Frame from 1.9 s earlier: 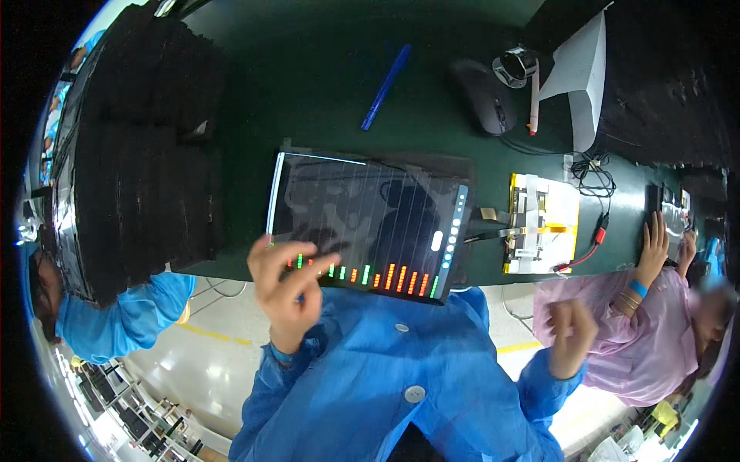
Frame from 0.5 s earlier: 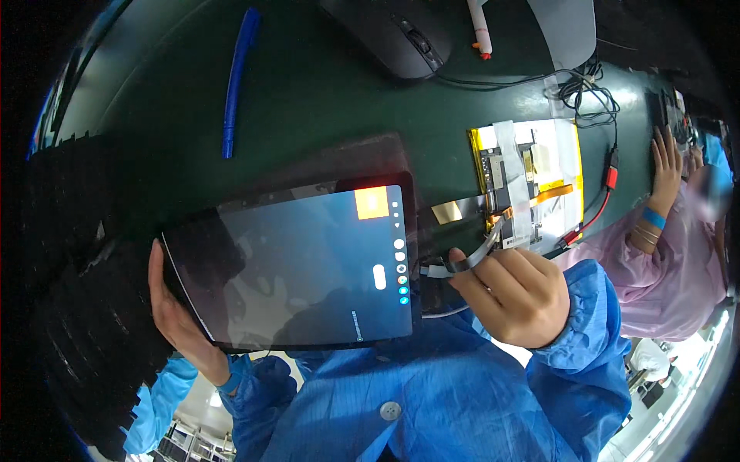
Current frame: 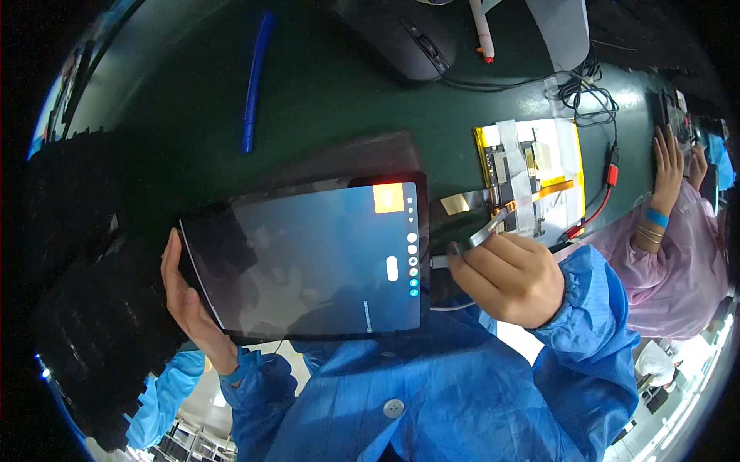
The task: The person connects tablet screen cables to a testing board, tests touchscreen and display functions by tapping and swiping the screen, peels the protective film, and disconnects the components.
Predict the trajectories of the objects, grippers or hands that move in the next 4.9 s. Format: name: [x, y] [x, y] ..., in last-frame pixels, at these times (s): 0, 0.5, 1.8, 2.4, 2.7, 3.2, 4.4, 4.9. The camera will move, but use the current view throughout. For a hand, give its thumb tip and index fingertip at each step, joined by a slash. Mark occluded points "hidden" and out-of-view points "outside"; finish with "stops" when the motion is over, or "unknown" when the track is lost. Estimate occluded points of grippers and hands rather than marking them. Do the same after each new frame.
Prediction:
left hand: [183, 288]/[177, 234] [407, 252]/[396, 169] [408, 236]/[402, 168] [185, 260]/[184, 218] [186, 265]/[181, 217] [218, 252]/[185, 216] [415, 249]/[398, 169] [411, 247]/[405, 168]
right hand: [473, 280]/[466, 264] [465, 263]/[464, 249] [476, 278]/[470, 263] [468, 264]/[471, 257] [473, 271]/[472, 261] [472, 265]/[466, 251] [467, 275]/[460, 261] [471, 269]/[467, 253]

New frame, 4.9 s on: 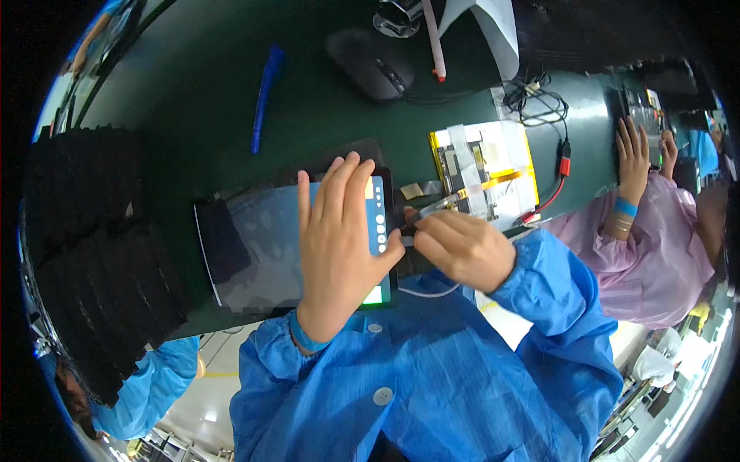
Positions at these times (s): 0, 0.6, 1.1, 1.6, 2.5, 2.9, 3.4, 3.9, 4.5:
tablet screen assembly: [295, 243] [297, 232] [297, 232] [297, 232] [297, 232] [297, 232] [297, 232] [297, 232] [272, 257]
white USB cable: [408, 241] [424, 278] [424, 278] [424, 278] [424, 278] [424, 278] [424, 278] [424, 278] hidden
left hand: [382, 232]/[373, 164] [373, 298]/[358, 218] [385, 299]/[416, 260] [410, 291]/[404, 234] [445, 194]/[445, 194] [443, 196]/[441, 192] [450, 194]/[445, 190] [372, 248]/[370, 195] [315, 298]/[302, 269]
right hand: [435, 250]/[429, 236] [490, 300]/[503, 292] [464, 189]/[448, 179] [446, 173]/[436, 178] [480, 223]/[460, 201] [479, 221]/[463, 201] [483, 217]/[468, 200] [473, 248]/[450, 227] [403, 307]/[375, 278]

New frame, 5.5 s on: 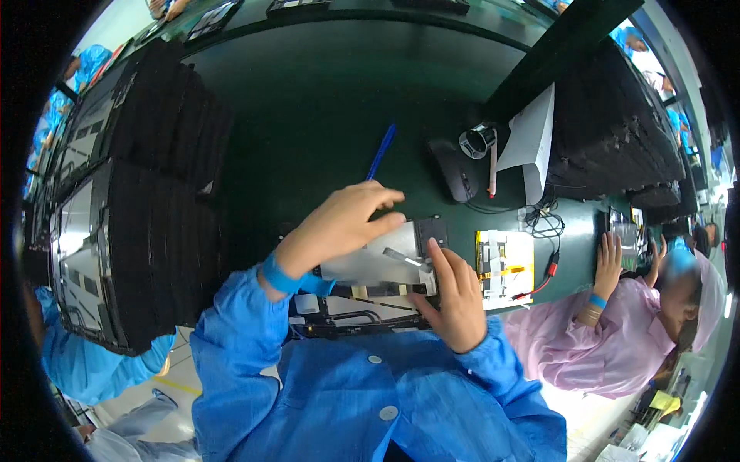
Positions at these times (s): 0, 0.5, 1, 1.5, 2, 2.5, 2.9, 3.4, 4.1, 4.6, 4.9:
tablet screen assembly: [364, 271] [363, 273] [365, 276] [367, 282] [365, 281] [365, 276] [361, 266] [345, 132] [330, 44] stops
blue pen: [380, 152] [368, 165] [454, 159] [483, 385] [459, 347] [473, 346] [470, 323] [440, 132] hidden hidden hidden
blue pen cap: [390, 133] [400, 187] [415, 274] [431, 390] [281, 324] [277, 318] [280, 295] [276, 141] [284, 83] [442, 87] [479, 134]
left hand: [400, 220]/[398, 198] [444, 333]/[450, 309] [435, 317]/[423, 253] [430, 400]/[420, 387] [333, 344]/[274, 297] [325, 334]/[284, 312] [317, 322]/[277, 272] [300, 178]/[275, 152] [320, 100]/[280, 88] [448, 113]/[443, 82] [472, 155]/[483, 123]
right hand: [428, 289]/[441, 237] [407, 158]/[392, 143] [448, 155]/[445, 141] [466, 396]/[466, 384] [440, 319]/[448, 316] [451, 320]/[456, 317] [456, 294]/[466, 280] [417, 133]/[427, 118] unknown

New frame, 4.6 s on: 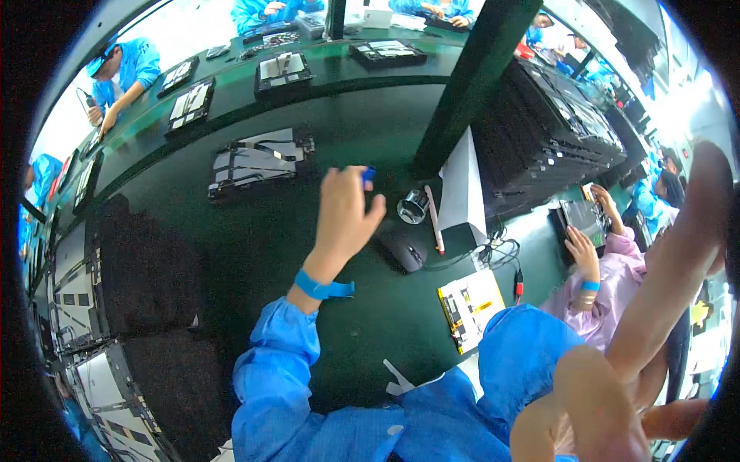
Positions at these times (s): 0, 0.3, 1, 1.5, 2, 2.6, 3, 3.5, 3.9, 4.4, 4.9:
tablet screen assembly: [116, 410] [116, 410] [116, 410] [116, 410] [116, 410] [128, 427] outside [354, 374] [362, 368] stops
blue pen: [679, 352] [678, 367] [553, 305] [537, 333] [390, 262] [377, 260] stops
blue pen cap: [368, 176] [414, 205] [458, 251] [496, 340] [361, 241] stops
left hand: [381, 197]/[368, 170] [414, 225]/[416, 192] [456, 259]/[464, 248] [482, 350]/[485, 331] [333, 362]/[317, 327] unknown
right hand: [694, 337]/[659, 214] [692, 365]/[674, 274] [572, 289]/[524, 262] [519, 331]/[482, 289] [378, 255]/[366, 248] [166, 404]/[133, 338] [250, 452]/[202, 289] [438, 352]/[440, 301] [404, 373]/[397, 338] [392, 382]/[376, 358] [425, 370]/[419, 357]

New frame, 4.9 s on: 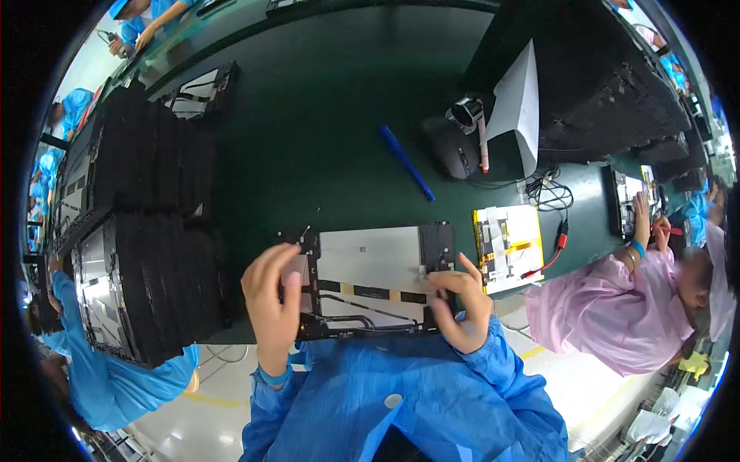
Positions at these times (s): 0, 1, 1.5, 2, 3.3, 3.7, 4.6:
tablet screen assembly: [368, 281] [366, 278] [367, 276] [360, 276] [393, 261] [386, 306] [366, 280]
left hand: [299, 275]/[295, 252] [373, 294]/[368, 280] [283, 278]/[277, 252] [260, 255]/[261, 236] [190, 354]/[184, 276] [243, 417]/[207, 344] [291, 339]/[287, 323]
right hand: [439, 300]/[435, 280] [384, 303]/[379, 267] [411, 303]/[407, 279] [442, 281]/[441, 255] [459, 321]/[421, 268] [438, 319]/[395, 295] [459, 291]/[465, 244]

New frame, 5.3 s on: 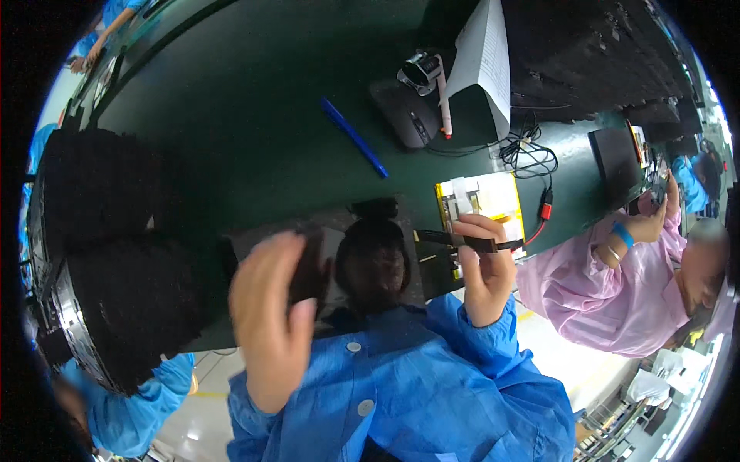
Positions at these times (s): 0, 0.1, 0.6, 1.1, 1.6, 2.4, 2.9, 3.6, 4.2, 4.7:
left hand: [320, 301]/[291, 242] [409, 271]/[418, 219] [435, 230]/[421, 237] [426, 228]/[413, 234] [429, 228]/[417, 231] [483, 274]/[497, 242] [458, 251]/[460, 239] [438, 246]/[432, 241] [434, 245]/[434, 236] [429, 276]/[424, 222]
right hand: [460, 253]/[460, 223] [466, 254]/[468, 223] [473, 249]/[487, 215] [466, 248]/[469, 222] [456, 256]/[450, 230] [514, 256]/[505, 250] [473, 251]/[472, 222] [473, 252]/[470, 235] [458, 263]/[450, 240] [497, 221]/[485, 194]

